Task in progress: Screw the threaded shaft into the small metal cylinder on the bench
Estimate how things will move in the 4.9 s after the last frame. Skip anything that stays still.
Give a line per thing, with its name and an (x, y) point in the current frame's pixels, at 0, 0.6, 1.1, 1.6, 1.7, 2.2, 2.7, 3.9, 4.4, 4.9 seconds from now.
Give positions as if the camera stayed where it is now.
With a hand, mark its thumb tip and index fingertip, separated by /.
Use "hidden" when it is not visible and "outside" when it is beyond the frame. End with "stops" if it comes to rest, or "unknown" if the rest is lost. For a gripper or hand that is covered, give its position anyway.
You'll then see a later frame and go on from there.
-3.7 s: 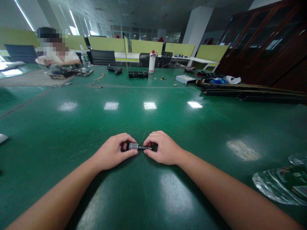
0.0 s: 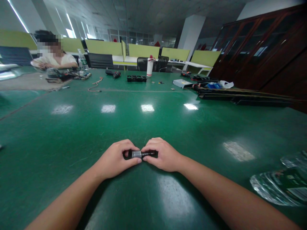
black coiled spring sleeve: (150, 154) (149, 155) (151, 155) (152, 153) (153, 152) (157, 147) (149, 152) (150, 153) (151, 152) (153, 150)
left hand: (140, 160)/(140, 155) (139, 160)/(140, 155) (140, 160)/(142, 155) (139, 158)/(140, 154) (138, 157)/(139, 153) (137, 155)/(138, 151) (137, 158)/(138, 151) (138, 159)/(139, 153) (139, 159)/(139, 153) (138, 155)/(140, 149)
right hand: (144, 159)/(141, 155) (144, 161)/(141, 155) (145, 160)/(144, 156) (147, 158)/(146, 154) (148, 157)/(147, 154) (155, 150)/(154, 148) (147, 155)/(143, 151) (146, 157)/(144, 154) (146, 157)/(146, 153) (148, 154)/(147, 151)

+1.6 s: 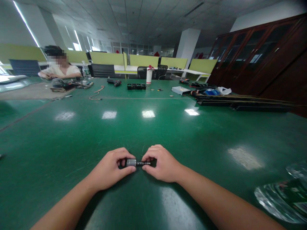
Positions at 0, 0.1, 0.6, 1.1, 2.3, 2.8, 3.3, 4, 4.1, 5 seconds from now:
black coiled spring sleeve: (149, 163) (149, 162) (154, 156) (146, 162) (146, 163) (148, 162) (150, 159) (152, 156) (154, 155) (148, 161)
left hand: (135, 168)/(137, 163) (135, 167)/(136, 162) (133, 165)/(134, 161) (133, 169)/(135, 160) (135, 170)/(135, 163) (135, 170)/(136, 163) (134, 166)/(137, 158) (133, 162)/(135, 156) (132, 162)/(135, 156) (135, 167)/(137, 159)
right hand: (144, 168)/(143, 164) (144, 167)/(144, 163) (152, 159)/(151, 158) (144, 165)/(140, 160) (142, 167)/(140, 164) (143, 167)/(142, 163) (145, 163)/(144, 161) (150, 159)/(148, 158) (151, 158)/(149, 157) (143, 164)/(140, 161)

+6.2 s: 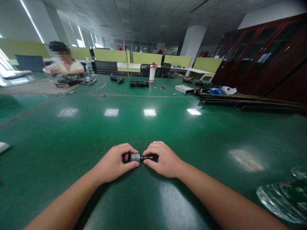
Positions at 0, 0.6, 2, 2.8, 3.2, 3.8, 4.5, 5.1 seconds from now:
black coiled spring sleeve: (150, 157) (151, 155) (150, 154) (150, 156) (149, 156) (151, 156) (153, 154) (155, 151)
right hand: (145, 162)/(143, 158) (145, 159)/(145, 156) (147, 156)/(143, 153) (145, 160)/(141, 156) (145, 160)/(141, 157) (145, 161)/(144, 157) (149, 158)/(147, 156) (152, 154)/(151, 152)

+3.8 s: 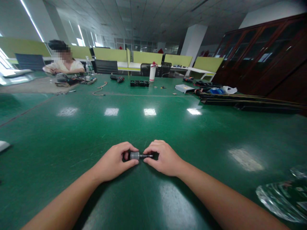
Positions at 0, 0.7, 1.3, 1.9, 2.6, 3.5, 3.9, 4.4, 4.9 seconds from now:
black coiled spring sleeve: (151, 155) (153, 153) (155, 150) (149, 155) (150, 157) (152, 154) (153, 151) (157, 146) (152, 152)
left hand: (137, 161)/(138, 155) (137, 160)/(138, 155) (135, 157)/(135, 152) (139, 165)/(140, 157) (139, 161)/(139, 157) (139, 161)/(137, 158) (136, 156)/(136, 152) (135, 153)/(134, 148) (136, 156)/(136, 150)
right hand: (145, 160)/(144, 157) (149, 157)/(147, 155) (152, 153)/(150, 151) (143, 161)/(142, 156) (143, 162)/(142, 159) (146, 158)/(145, 156) (148, 154)/(146, 152) (154, 149)/(151, 148) (148, 155)/(146, 152)

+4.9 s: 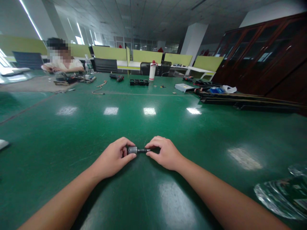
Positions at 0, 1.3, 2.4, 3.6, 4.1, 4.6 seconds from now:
right hand: (148, 153)/(145, 151) (145, 158)/(142, 156) (145, 158)/(142, 156) (145, 159)/(142, 155) (146, 159)/(143, 156) (144, 161)/(146, 158)

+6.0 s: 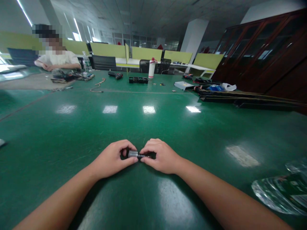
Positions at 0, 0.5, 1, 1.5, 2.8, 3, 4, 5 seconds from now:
black coiled spring sleeve: (147, 156) (147, 155) (150, 154) (154, 147) (148, 154) (148, 154) (149, 155) (156, 143)
left hand: (137, 159)/(136, 155) (136, 160)/(134, 155) (137, 160)/(134, 155) (135, 154)/(132, 150) (138, 155)/(136, 155) (138, 156)/(136, 154) (138, 155)/(137, 154) (138, 152)/(134, 152)
right hand: (142, 160)/(140, 157) (142, 162)/(139, 156) (146, 158)/(145, 156) (152, 149)/(149, 148) (142, 158)/(142, 155) (142, 159)/(142, 155) (144, 158)/(143, 156) (155, 146)/(151, 145)

